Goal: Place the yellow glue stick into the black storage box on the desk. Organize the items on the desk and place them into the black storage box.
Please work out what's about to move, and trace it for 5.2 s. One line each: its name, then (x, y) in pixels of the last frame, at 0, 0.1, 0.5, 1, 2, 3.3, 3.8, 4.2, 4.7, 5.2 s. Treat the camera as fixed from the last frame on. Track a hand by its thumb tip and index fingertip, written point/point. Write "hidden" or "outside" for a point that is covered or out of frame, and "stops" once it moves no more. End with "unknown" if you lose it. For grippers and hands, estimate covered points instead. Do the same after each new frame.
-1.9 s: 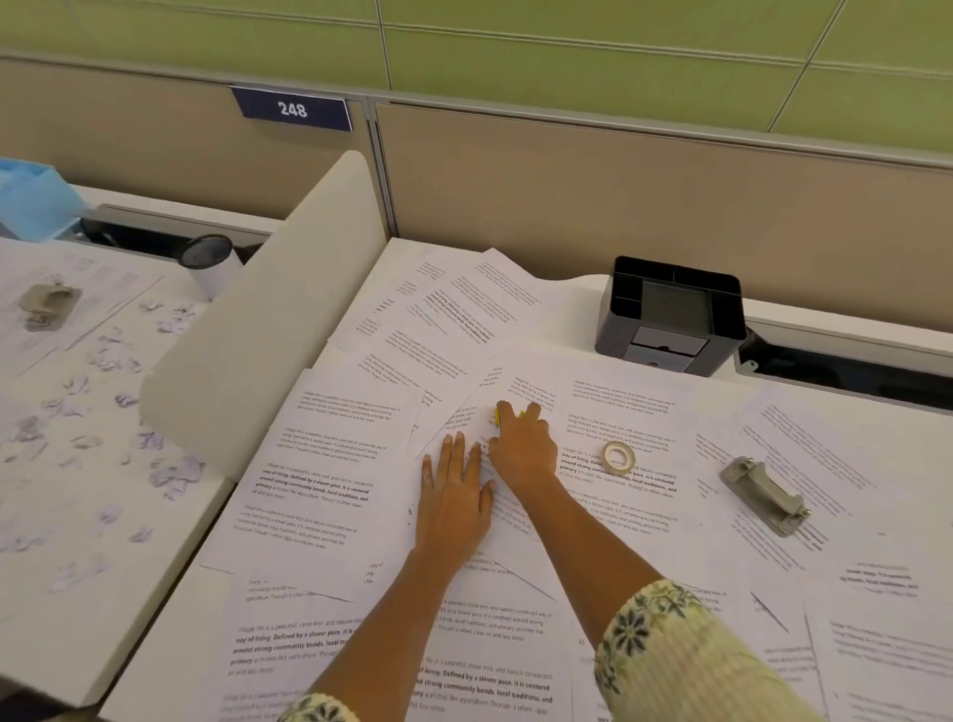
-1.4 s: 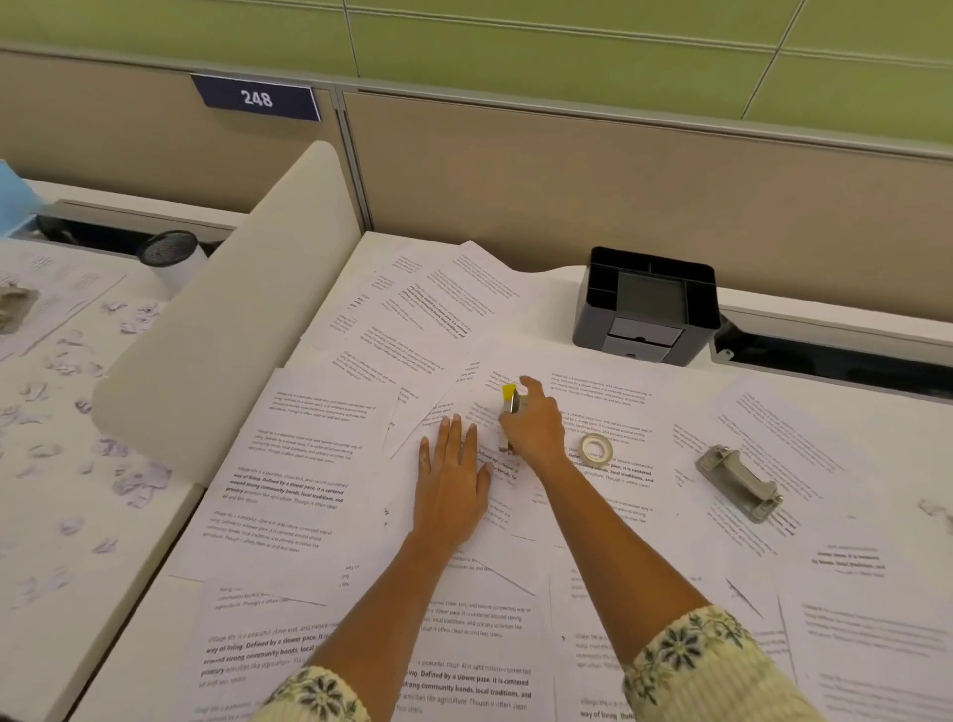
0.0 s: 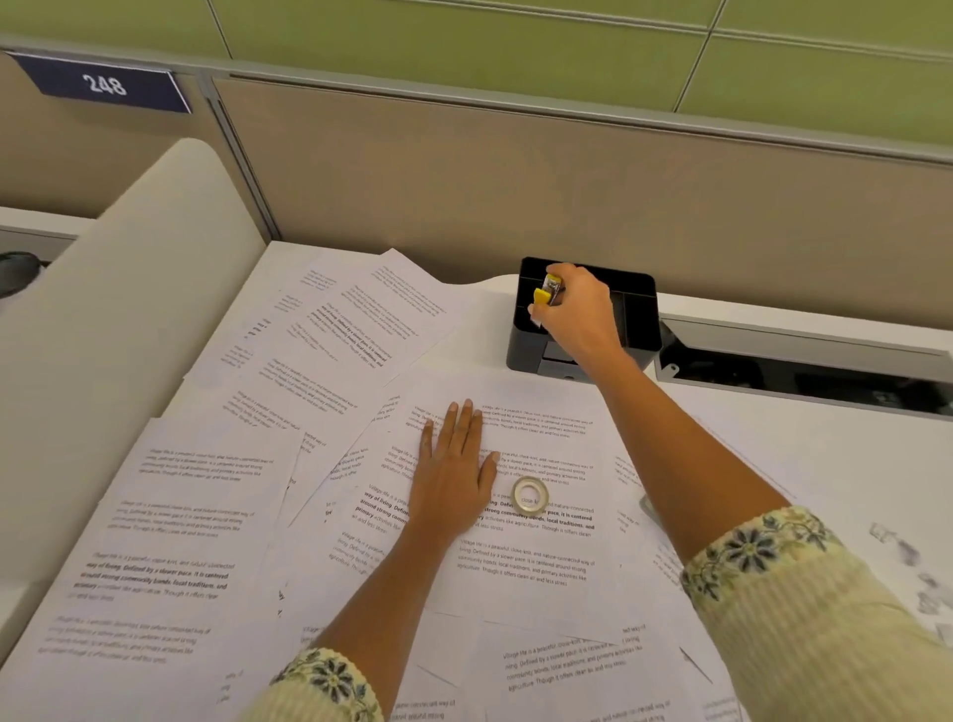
yellow and silver glue stick: (548, 292) (545, 298) (537, 314) stops
grey hole punch: (688, 517) (688, 517) (688, 517) (688, 517) (688, 517) (676, 508) (673, 495) (652, 440) (675, 330) (665, 310)
left hand: (491, 452)/(474, 408) (492, 452)/(474, 409) (492, 452)/(473, 409) (491, 452)/(472, 411) (494, 454)/(473, 409) (701, 539)/(690, 508) (696, 503)/(655, 466) (651, 458)/(630, 424) (650, 358)/(648, 323) (646, 340)/(651, 294)
right hand: (531, 302)/(549, 266) (531, 309)/(547, 273) (522, 323)/(538, 292) (521, 324)/(527, 300) (606, 397)/(598, 370) (723, 518)/(701, 523) (704, 482)/(695, 497) (691, 406)/(676, 413) (724, 295)/(704, 311) (698, 282)/(688, 293)

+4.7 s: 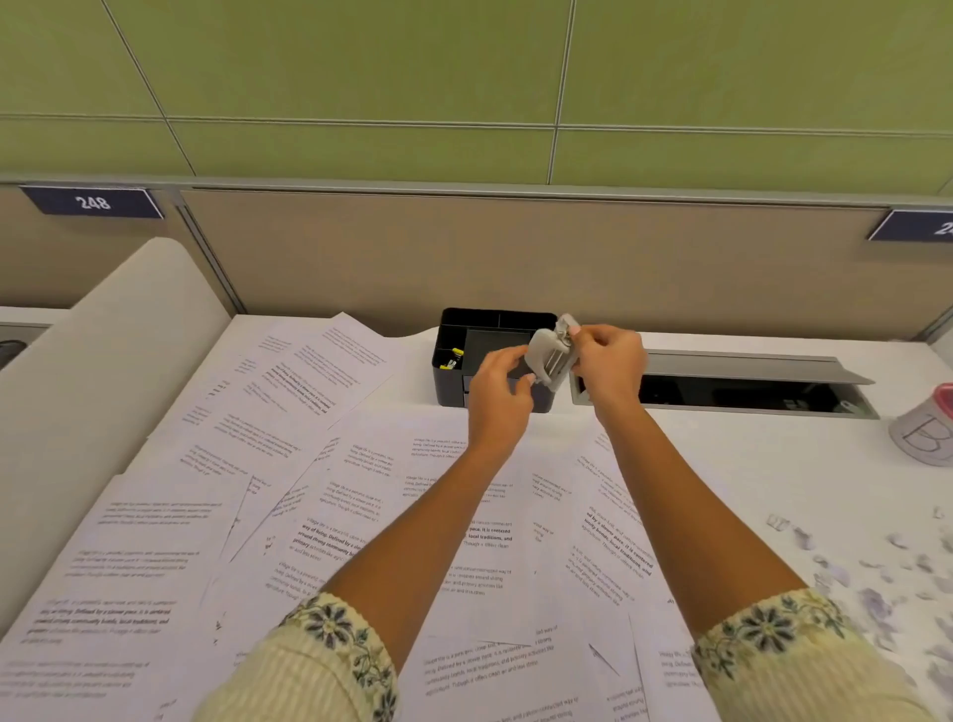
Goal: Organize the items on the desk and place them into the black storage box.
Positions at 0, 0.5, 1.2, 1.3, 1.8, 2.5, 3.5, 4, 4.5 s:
small roll of tape: (453, 514) (453, 514) (453, 514) (453, 514) (453, 514) (442, 516) (492, 367) (482, 359) (486, 358)
left hand: (529, 378)/(525, 349) (538, 366)/(540, 327) (534, 389)/(531, 347) (535, 390)/(532, 348) (485, 417)/(495, 384) (415, 514)/(413, 469) (470, 501)/(454, 460) stops
right hand: (575, 320)/(567, 335) (568, 313)/(564, 323) (566, 346)/(563, 347) (566, 348)/(565, 348) (541, 379)/(543, 375) (442, 529)/(431, 499) (483, 367)/(485, 344) (475, 359)/(482, 338) (487, 386)/(488, 367)

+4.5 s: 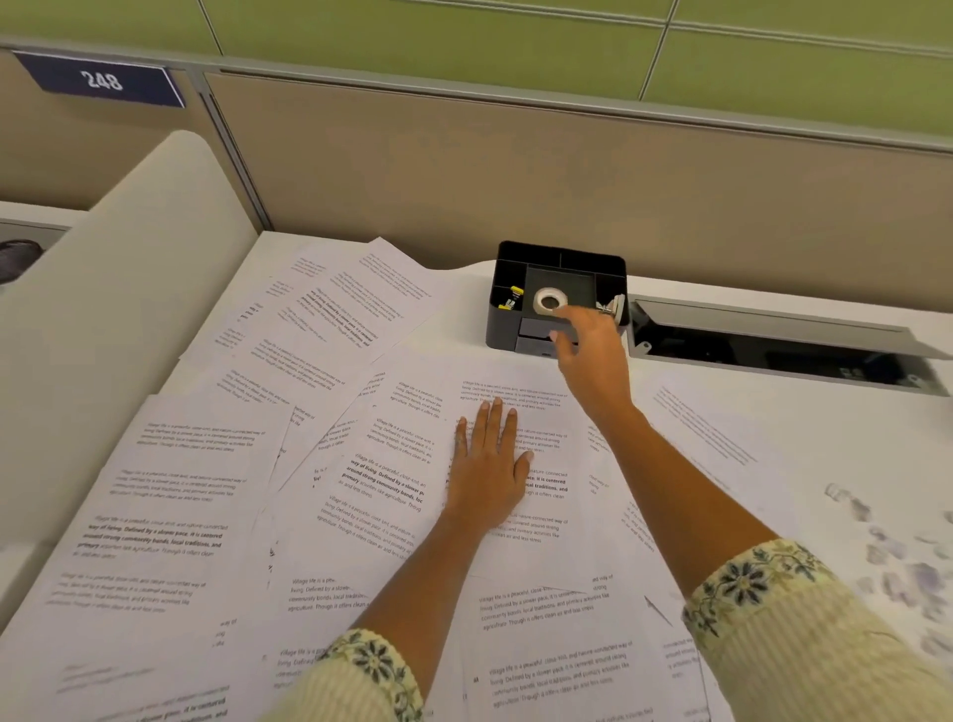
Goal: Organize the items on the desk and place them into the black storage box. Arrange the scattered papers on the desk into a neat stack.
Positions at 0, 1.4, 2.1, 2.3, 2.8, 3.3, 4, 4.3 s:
printed white paper sheet: (785, 702) (785, 702) (785, 702) outside (820, 682) (743, 663) (454, 544) (415, 524)
left hand: (527, 452)/(508, 407) (708, 692)/(683, 620) outside/(731, 665) outside/(730, 666) outside/(716, 657) (717, 678)/(692, 649) (392, 566)/(381, 539) (343, 529)/(342, 508)
right hand: (557, 332)/(559, 310) (766, 670)/(768, 619) (868, 715)/(926, 715) outside/(901, 713) outside/(943, 692) (872, 705)/(867, 672) (596, 530)/(604, 530) (538, 512)/(598, 502)

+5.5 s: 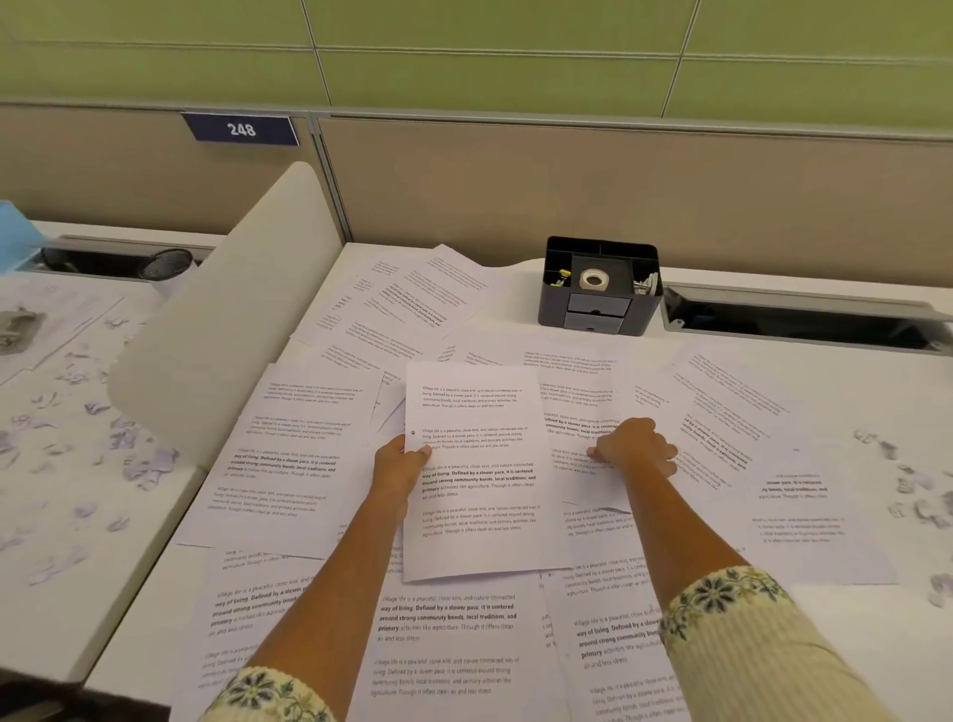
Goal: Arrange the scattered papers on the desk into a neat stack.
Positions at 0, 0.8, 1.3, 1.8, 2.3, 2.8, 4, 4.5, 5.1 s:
printed white paper sheet: (476, 467) (493, 467) (516, 470) hidden hidden hidden hidden hidden hidden
printed white paper sheet: (573, 420) (619, 392) (602, 408) (549, 467) (522, 483) (504, 537) (506, 545) hidden hidden
printed white paper sheet: (614, 613) (614, 613) (614, 613) (614, 613) (614, 613) (651, 632) (632, 506) (541, 547) (581, 523)
left hand: (427, 450)/(426, 438) (440, 446)/(440, 435) (473, 437)/(475, 437) (501, 465)/(498, 443) (461, 497)/(457, 466) (446, 570)/(435, 527) (461, 521)/(455, 500) (479, 515)/(478, 490) (528, 489)/(529, 462)
right hand: (592, 454)/(643, 439) (661, 420)/(669, 403) (641, 446)/(657, 421) (588, 463)/(609, 451) (670, 549)/(711, 541) (672, 595)/(728, 564) (717, 492)/(718, 488) (603, 498)/(609, 490) (816, 550)/(860, 547)

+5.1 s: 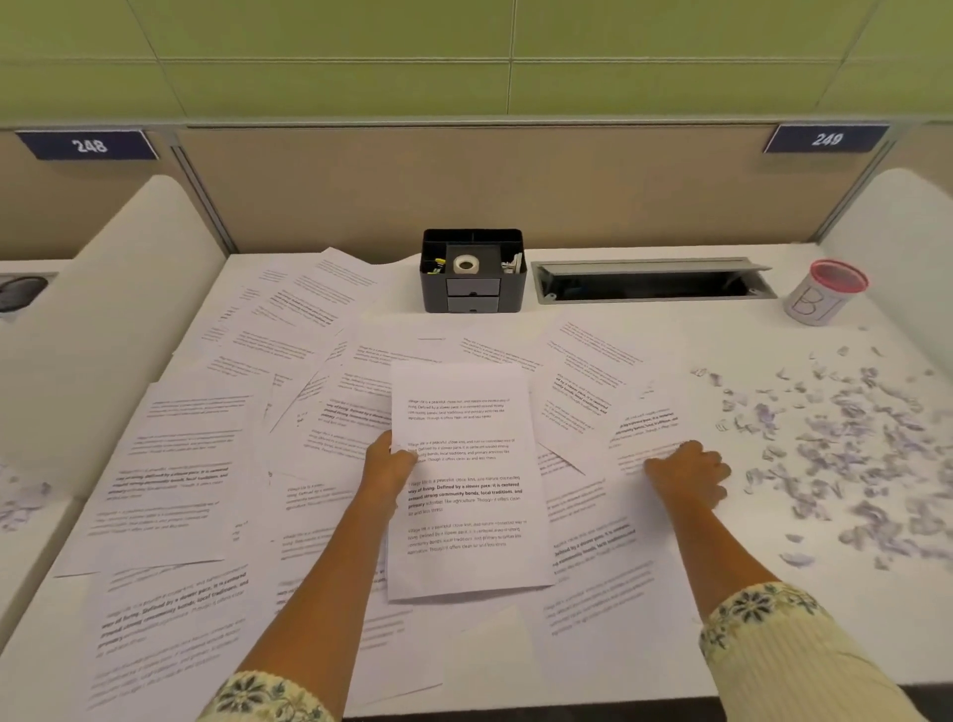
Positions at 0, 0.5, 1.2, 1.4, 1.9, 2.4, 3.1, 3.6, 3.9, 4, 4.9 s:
printed white paper sheet: (466, 479) (509, 476) (515, 481) (515, 482) (513, 483) hidden hidden hidden hidden hidden hidden
printed white paper sheet: (648, 442) (647, 444) (689, 375) (748, 331) (593, 404) (493, 462) (490, 476) (484, 471) (487, 471) (488, 472) hidden
printed white paper sheet: (585, 387) (585, 387) (585, 387) (585, 387) (585, 387) (585, 387) (594, 384) (592, 375) (620, 348) (631, 332) (487, 468)
left hand: (414, 457)/(414, 433) (456, 456)/(458, 433) (459, 462)/(457, 440) (458, 464)/(455, 440) (459, 464)/(455, 442) (455, 457)/(447, 442) (445, 457)/(428, 435) (442, 460)/(425, 434) (441, 459)/(435, 439) (442, 459)/(437, 440) (439, 460)/(429, 440)
right hand: (658, 466)/(692, 457) (633, 455)/(692, 443) (727, 406)/(729, 410) (769, 387)/(770, 395) (632, 437)/(640, 426) (535, 459)/(548, 458) (591, 416)/(634, 424) (614, 414)/(618, 411) (671, 391)/(675, 382) (674, 385)/(683, 377) (544, 452)/(552, 446)

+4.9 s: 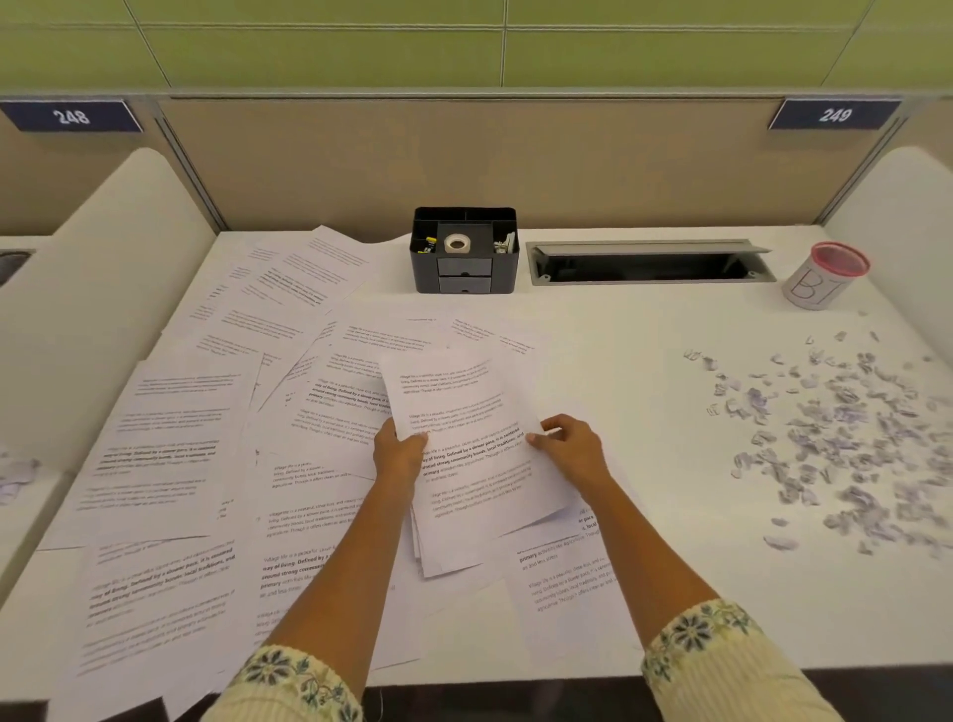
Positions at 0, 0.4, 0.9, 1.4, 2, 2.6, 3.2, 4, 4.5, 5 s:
printed white paper sheet: (474, 450) (462, 457) (463, 468) (461, 466) (464, 462) (432, 475) hidden hidden hidden hidden
printed white paper sheet: (566, 539) (574, 531) (594, 513) (670, 386) (698, 338) (534, 465) (561, 423) (650, 355) (657, 399) (678, 433)
left hand: (423, 441)/(414, 421) (411, 446)/(406, 426) (409, 451)/(403, 429) (409, 449)/(403, 425) (416, 446)/(411, 423) (424, 413)/(422, 420) (502, 398)/(493, 369) (545, 363)/(547, 345) (572, 400)/(564, 378) (575, 446)/(577, 429)
right hand: (529, 435)/(537, 429) (573, 481)/(627, 461) (626, 464)/(635, 453) (711, 411)/(725, 402) (702, 389)/(718, 380) (578, 431)/(578, 422) (583, 398)/(595, 389) (668, 385)/(664, 355) (693, 409)/(688, 396) (711, 451)/(705, 443)

